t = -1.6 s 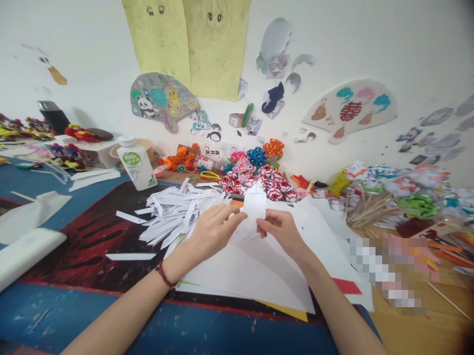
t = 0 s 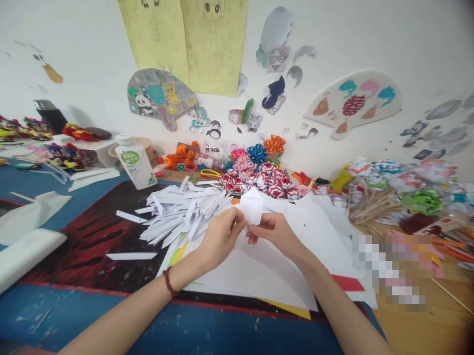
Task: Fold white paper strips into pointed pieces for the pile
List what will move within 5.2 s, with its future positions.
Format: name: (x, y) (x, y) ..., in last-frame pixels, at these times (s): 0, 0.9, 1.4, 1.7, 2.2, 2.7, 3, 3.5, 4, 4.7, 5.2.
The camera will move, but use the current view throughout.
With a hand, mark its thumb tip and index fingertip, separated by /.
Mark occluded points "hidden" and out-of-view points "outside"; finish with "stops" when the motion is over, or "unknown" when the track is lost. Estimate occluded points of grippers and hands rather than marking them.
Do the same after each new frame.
small white folding paper: (251, 208) (254, 207) (254, 208) (253, 208) (253, 210) (257, 208) (258, 208) (257, 208) (257, 211) (250, 219) (243, 222)
left hand: (244, 222)/(242, 226) (247, 222)/(245, 222) (248, 223)/(245, 222) (247, 218)/(243, 220) (246, 221)/(241, 228) (251, 223)/(246, 234) (251, 223)/(246, 234) (251, 226)/(246, 233) (245, 217)/(243, 227) (240, 223)/(238, 225) (233, 228)/(236, 226)
right hand: (251, 228)/(247, 229) (252, 226)/(249, 229) (251, 227)/(249, 229) (251, 226)/(249, 227) (250, 225)/(248, 228) (252, 221)/(252, 223) (252, 220)/(252, 223) (252, 219)/(252, 222) (249, 223)/(248, 226) (259, 212)/(259, 217) (254, 229)/(249, 224)

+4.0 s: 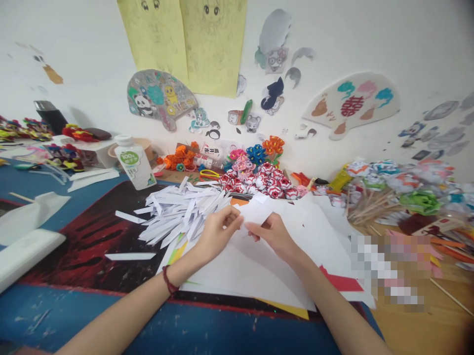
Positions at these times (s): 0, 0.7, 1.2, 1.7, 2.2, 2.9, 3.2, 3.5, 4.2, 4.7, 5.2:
small white folding paper: (256, 211) (249, 219) (242, 222) (242, 222) (242, 219) stops
left hand: (243, 217)/(242, 227) (239, 223)/(237, 226) (232, 228)/(234, 227) (233, 226)/(236, 225) (233, 228)/(231, 232) (236, 237)/(232, 237) (234, 237)/(231, 238) (235, 238)/(231, 240) (232, 237)/(227, 239) (227, 228)/(227, 234) (236, 228)/(234, 228)
right hand: (247, 223)/(246, 226) (258, 212)/(258, 217) (252, 229)/(247, 224) (251, 229)/(247, 227) (253, 228)/(250, 235) (253, 231)/(250, 237) (252, 233)/(251, 238) (252, 235)/(251, 240) (259, 234)/(253, 239) (259, 235)/(254, 240) (248, 231)/(250, 233)

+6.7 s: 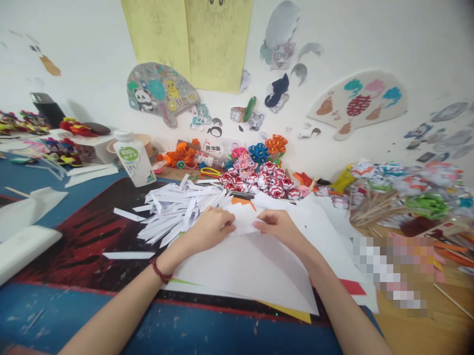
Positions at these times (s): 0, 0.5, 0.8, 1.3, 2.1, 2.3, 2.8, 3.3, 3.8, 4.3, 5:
left hand: (235, 226)/(229, 232) (234, 228)/(238, 226) (233, 227)/(238, 228) (239, 228)/(238, 228) (235, 236)/(233, 239) (234, 237)/(232, 240) (233, 240)/(232, 242) (235, 242)/(232, 243) (234, 240)/(232, 242) (227, 235)/(224, 237) (237, 232)/(235, 229)
right hand: (254, 225)/(256, 226) (250, 234)/(250, 231) (252, 232)/(249, 230) (256, 230)/(254, 238) (251, 232)/(251, 238) (253, 235)/(252, 240) (253, 238)/(251, 242) (255, 238)/(252, 245) (255, 238)/(252, 245) (254, 240)/(251, 245) (258, 237)/(249, 240)

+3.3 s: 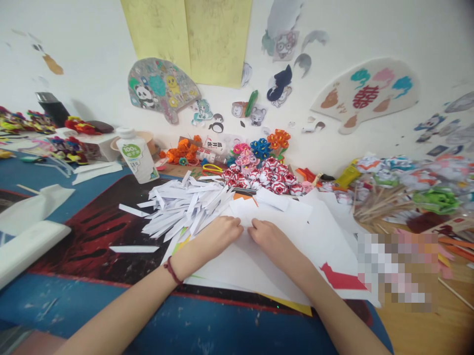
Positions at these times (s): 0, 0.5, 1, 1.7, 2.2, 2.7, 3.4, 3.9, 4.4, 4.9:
left hand: (237, 237)/(235, 237) (236, 235)/(234, 236) (229, 230)/(226, 232) (239, 227)/(237, 225) (240, 225)/(238, 227) (240, 226)/(238, 227) (239, 223)/(238, 226) (239, 230)/(236, 231) (239, 234)/(235, 235) (245, 229)/(240, 233)
right hand: (257, 233)/(254, 239) (257, 233)/(254, 240) (256, 235)/(253, 240) (260, 232)/(251, 235) (248, 228)/(250, 228) (253, 228)/(253, 231) (254, 225)/(253, 228) (254, 227)/(254, 232) (254, 233)/(253, 236) (250, 227)/(251, 232)

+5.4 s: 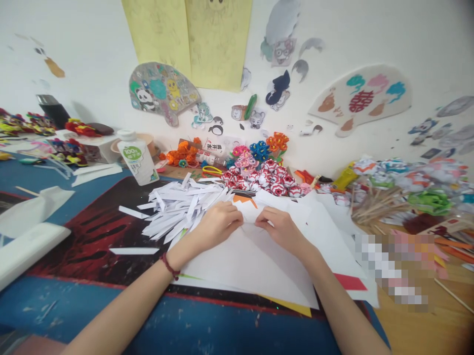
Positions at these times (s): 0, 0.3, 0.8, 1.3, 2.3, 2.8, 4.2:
left hand: (243, 222)/(242, 225) (242, 221)/(240, 224) (240, 219)/(238, 222) (238, 215)/(235, 218) (238, 215)/(235, 219) (235, 211)/(233, 215) (228, 215)/(230, 215)
right hand: (259, 221)/(259, 227) (264, 219)/(262, 225) (267, 218)/(262, 222) (264, 217)/(258, 213) (260, 218)/(262, 225) (269, 213)/(269, 217) (258, 223)/(264, 216)

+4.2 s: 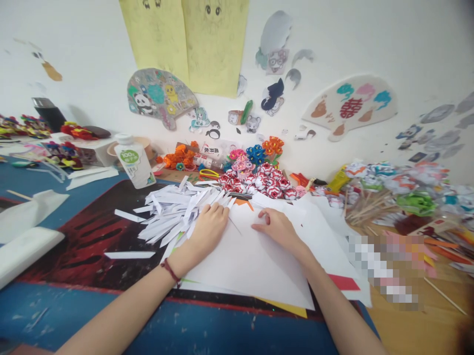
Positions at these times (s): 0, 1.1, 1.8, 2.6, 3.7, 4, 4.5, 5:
small white folding paper: (244, 219) (243, 221) (242, 217) (241, 217) (238, 225) (239, 236) (236, 228) (240, 220)
left hand: (225, 218)/(226, 218) (228, 223)/(231, 226) (239, 238)/(240, 239) (238, 238)/(239, 239) (239, 212)/(238, 226) (239, 224)/(241, 218) (234, 216)/(236, 209) (239, 225)/(247, 212)
right hand: (255, 225)/(261, 219) (252, 227)/(258, 224) (250, 225)/(253, 211) (250, 224)/(249, 217) (243, 223)/(244, 224) (241, 227)/(242, 223) (244, 221)/(246, 230) (246, 218)/(240, 229)

